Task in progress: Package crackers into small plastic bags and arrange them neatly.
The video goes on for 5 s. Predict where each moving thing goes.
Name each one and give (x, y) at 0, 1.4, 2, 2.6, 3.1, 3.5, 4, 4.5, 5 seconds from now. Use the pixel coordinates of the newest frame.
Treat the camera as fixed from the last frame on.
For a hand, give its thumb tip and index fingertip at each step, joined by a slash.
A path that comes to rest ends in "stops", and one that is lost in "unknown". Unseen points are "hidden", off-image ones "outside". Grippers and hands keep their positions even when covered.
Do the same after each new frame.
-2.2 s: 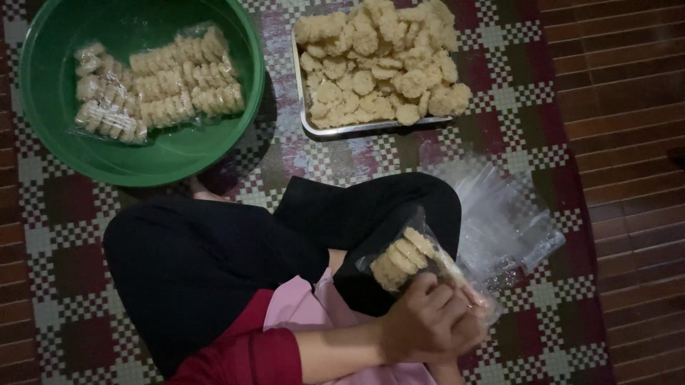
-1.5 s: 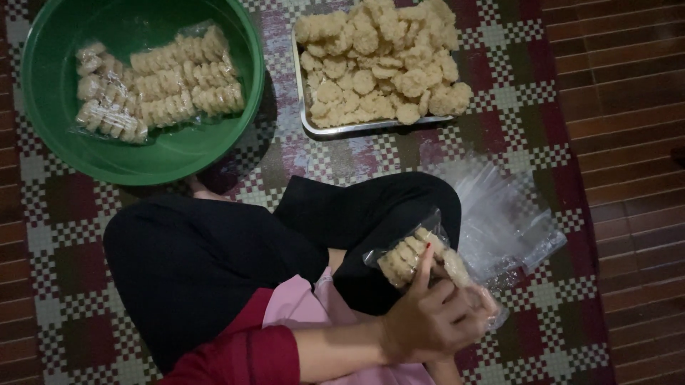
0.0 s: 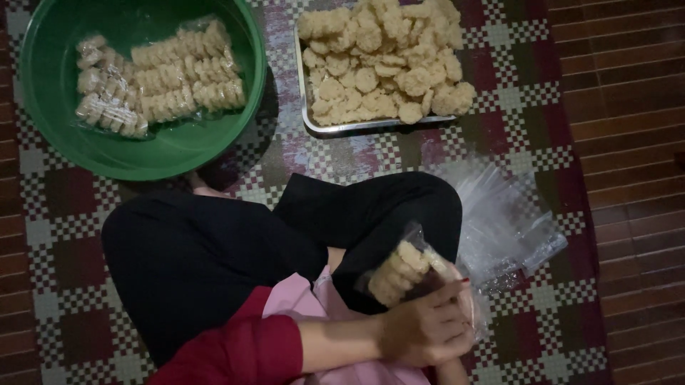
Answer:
clear plastic bag of crackers: (417, 276) (433, 286) (437, 320) (415, 330) (416, 349) (427, 346) (420, 308) stops
round rice cracker: (438, 263) (426, 256) (421, 298) hidden hidden hidden (404, 276) stops
left hand: (463, 334)/(468, 333) (420, 276)/(417, 212) (424, 307)/(424, 285) (452, 294)/(458, 286) (488, 310)/(494, 307) (455, 305)/(475, 277) (401, 305)/(399, 265) (402, 304)/(400, 258) (404, 304)/(395, 250)
right hand: (447, 305)/(455, 291) (446, 281)/(443, 261) (446, 307)/(442, 296) (435, 338)/(428, 307) (432, 345)/(433, 348) (421, 338)/(418, 307) (424, 312)/(425, 285) (428, 297)/(426, 277) (426, 286)/(427, 274)

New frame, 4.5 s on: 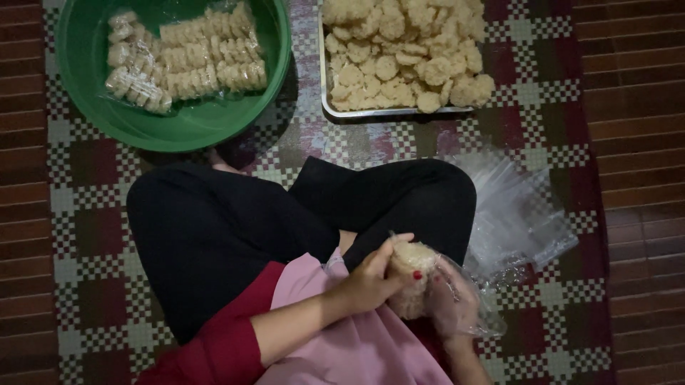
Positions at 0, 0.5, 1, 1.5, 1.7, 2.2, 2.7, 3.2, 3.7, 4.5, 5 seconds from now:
clear plastic bag of crackers: (428, 284) (430, 286) (422, 275) (391, 226) (380, 216) (339, 237) (344, 207) (289, 145) (336, 78) (310, 48) (281, 41)
round rice cracker: (414, 255) (416, 255) (405, 242) hidden hidden hidden hidden hidden hidden hidden hidden
left hand: (413, 281)/(412, 237) (415, 282)/(407, 230) (413, 254)/(406, 222) (374, 200)/(376, 187) (351, 182)/(354, 178) (337, 188)/(346, 203) (319, 149)/(361, 183) (236, 102)/(310, 106) (259, 48)/(325, 49) (230, 23)/(300, 1) (194, 14)/(284, 5)
right hand: (436, 280)/(436, 261) (436, 269)/(437, 258) (426, 254)/(427, 247) (429, 258)/(412, 240) (431, 259)/(427, 260) (368, 290)/(338, 251) (358, 198)/(347, 188) (297, 171)/(283, 166) (309, 127)/(335, 117) (319, 109)/(328, 47) (410, 45)/(438, 10)

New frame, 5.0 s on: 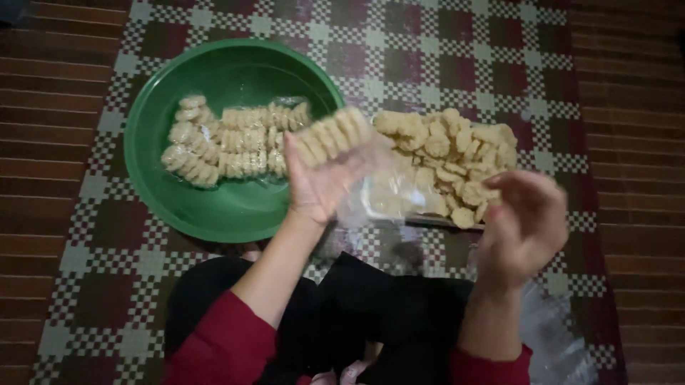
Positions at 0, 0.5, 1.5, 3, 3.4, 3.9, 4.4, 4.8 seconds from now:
clear plastic bag of crackers: (345, 156) (325, 140) (328, 142) (354, 158) (366, 164) (369, 162) (370, 163) (375, 167)
left hand: (280, 128)/(350, 127) (262, 117)/(317, 109) (264, 122)/(308, 114) (294, 134)/(353, 140) (311, 146)/(358, 144) (333, 154)/(359, 154) (326, 148)/(368, 156) (339, 156)/(352, 146)
right hand: (478, 199)/(499, 175) (435, 185)/(436, 171) (434, 176)/(435, 165) (356, 203)/(375, 198) (356, 209)/(375, 193) (363, 210)/(371, 196) (366, 212)/(372, 193) (368, 216)/(367, 203)

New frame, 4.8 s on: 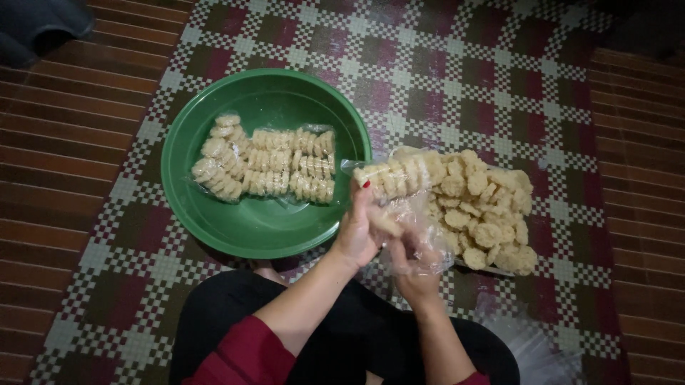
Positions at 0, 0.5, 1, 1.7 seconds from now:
clear plastic bag of crackers: (400, 197) (404, 201) (387, 199) (363, 169)
round rice cracker: (385, 224) (388, 224) (373, 224) (356, 195)
left hand: (368, 183)/(379, 175) (390, 196)/(375, 180) (392, 198)/(376, 190) (361, 175)/(354, 146)
right hand: (389, 243)/(389, 230) (380, 236)/(391, 218) (362, 238)/(399, 211) (495, 243)/(515, 236)

